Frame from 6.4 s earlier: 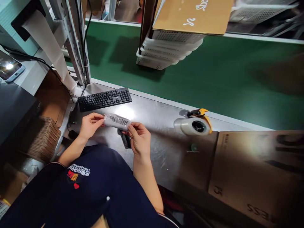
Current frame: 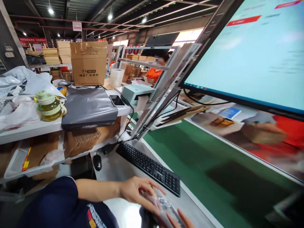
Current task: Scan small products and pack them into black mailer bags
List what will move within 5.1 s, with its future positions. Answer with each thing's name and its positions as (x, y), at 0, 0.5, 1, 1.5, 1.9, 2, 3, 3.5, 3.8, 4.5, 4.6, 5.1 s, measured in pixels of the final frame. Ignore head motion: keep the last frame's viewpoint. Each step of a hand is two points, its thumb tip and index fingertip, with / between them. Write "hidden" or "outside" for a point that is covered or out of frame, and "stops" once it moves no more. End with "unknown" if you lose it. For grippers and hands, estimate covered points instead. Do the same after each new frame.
small plastic-wrapped product with barcode label: (164, 205) (173, 206) (168, 199) (169, 195) (167, 189) (165, 186) (166, 187) (168, 185) (174, 185) (170, 189) (171, 190) (170, 192)
left hand: (162, 223)/(157, 208) (166, 219)/(153, 198) (167, 200)/(154, 190) (168, 195)/(150, 184) (165, 186)/(149, 178) (164, 182)/(150, 175) (158, 183)/(160, 182) (157, 180)/(164, 187) (157, 180)/(175, 192) (161, 184)/(169, 192) (160, 182)/(168, 192) (156, 189)/(159, 188)

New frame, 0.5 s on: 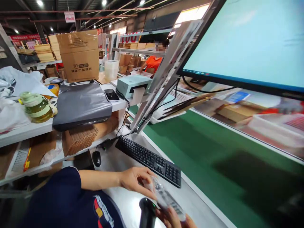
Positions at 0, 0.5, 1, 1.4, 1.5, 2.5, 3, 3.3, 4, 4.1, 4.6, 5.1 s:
small plastic-wrapped product with barcode label: (166, 198) (162, 191) (163, 187) (161, 182) (159, 179) (160, 180) (161, 178) (166, 179) (162, 182) (163, 183) (162, 186) (166, 191)
left hand: (159, 212)/(148, 191) (160, 193)/(148, 184) (161, 188)/(145, 177) (159, 179)/(144, 172) (158, 175)/(145, 169) (152, 176)/(155, 174) (150, 174)/(158, 180) (149, 175)/(168, 185) (153, 178)/(162, 185) (152, 176)/(161, 185) (149, 183)/(152, 181) (155, 188)/(147, 181)

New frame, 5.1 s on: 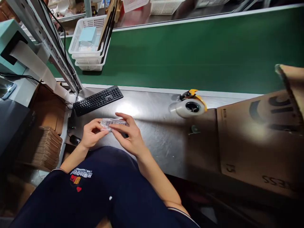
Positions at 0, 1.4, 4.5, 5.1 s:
small plastic-wrapped product with barcode label: (114, 124) (106, 118) (97, 96) (103, 100)
left hand: (109, 131)/(104, 131) (103, 126)/(103, 120) (94, 104)/(93, 104) (96, 108)/(94, 107)
right hand: (113, 129)/(109, 126) (104, 119)/(106, 117) (115, 98)/(112, 95) (121, 96)/(116, 96)

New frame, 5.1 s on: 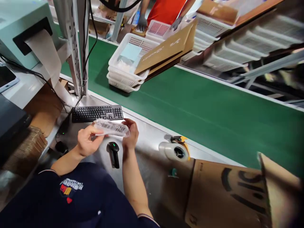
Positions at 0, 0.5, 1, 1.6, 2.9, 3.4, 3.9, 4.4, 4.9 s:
small plastic-wrapped product with barcode label: (112, 128) (94, 113) (105, 117) (109, 121) hidden (110, 132) (111, 134) (111, 133) (113, 130)
left hand: (102, 133)/(101, 132) (92, 119)/(88, 120) (99, 123)/(99, 123) (105, 128)/(110, 124) unknown
right hand: (128, 123)/(121, 120) (113, 117)/(116, 113) (114, 113)/(116, 112) (121, 112)/(110, 120) (119, 116)/(121, 114) (116, 114)/(118, 113) (120, 121)/(121, 118) (115, 117)/(117, 114) (118, 117)/(120, 115)

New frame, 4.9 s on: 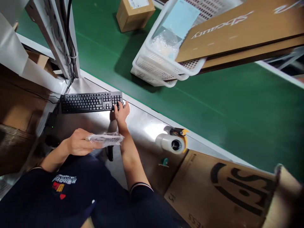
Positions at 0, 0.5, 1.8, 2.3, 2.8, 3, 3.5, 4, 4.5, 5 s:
small plastic-wrapped product with barcode label: (105, 139) (104, 140) (92, 140) (88, 135) (86, 138) (88, 136) (97, 132) (97, 156) (91, 219) (94, 193)
left hand: (95, 147)/(102, 147) (98, 146)/(103, 146) (92, 151)/(92, 148) (91, 144)/(90, 144) (91, 145)/(90, 146) (91, 147)/(90, 147) (99, 141)/(95, 135) (98, 167)/(97, 157) outside/(89, 227) (89, 214)/(88, 199)
right hand: (116, 105)/(118, 102) (123, 136)/(105, 137) (109, 135)/(95, 139) (104, 142)/(106, 139) (98, 145)/(102, 141) (98, 148)/(100, 143) (109, 149)/(108, 139) (106, 173)/(108, 168) outside (101, 221)/(104, 221)

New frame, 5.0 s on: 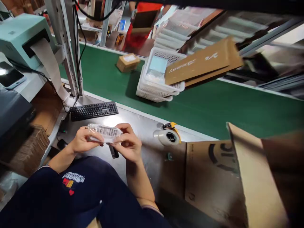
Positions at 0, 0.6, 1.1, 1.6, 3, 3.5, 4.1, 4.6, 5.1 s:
small plastic-wrapped product with barcode label: (104, 133) (110, 130) (110, 131) (109, 132) (102, 135) (101, 136) (104, 128) (104, 131) (102, 130)
left hand: (103, 146)/(101, 145) (110, 138)/(107, 135) (109, 141)/(108, 137) (109, 143)/(107, 139) (99, 145)/(102, 145) (98, 145)/(100, 144) (104, 139)/(103, 136) (103, 142)/(103, 139) (102, 143)/(101, 139)
right hand: (110, 145)/(112, 146) (118, 140)/(119, 142) (118, 141)/(120, 140) (116, 142)/(120, 142) (108, 144)/(111, 145) (109, 145)/(110, 146) (112, 138)/(115, 136) (113, 141)/(116, 140) (110, 141)/(113, 140)

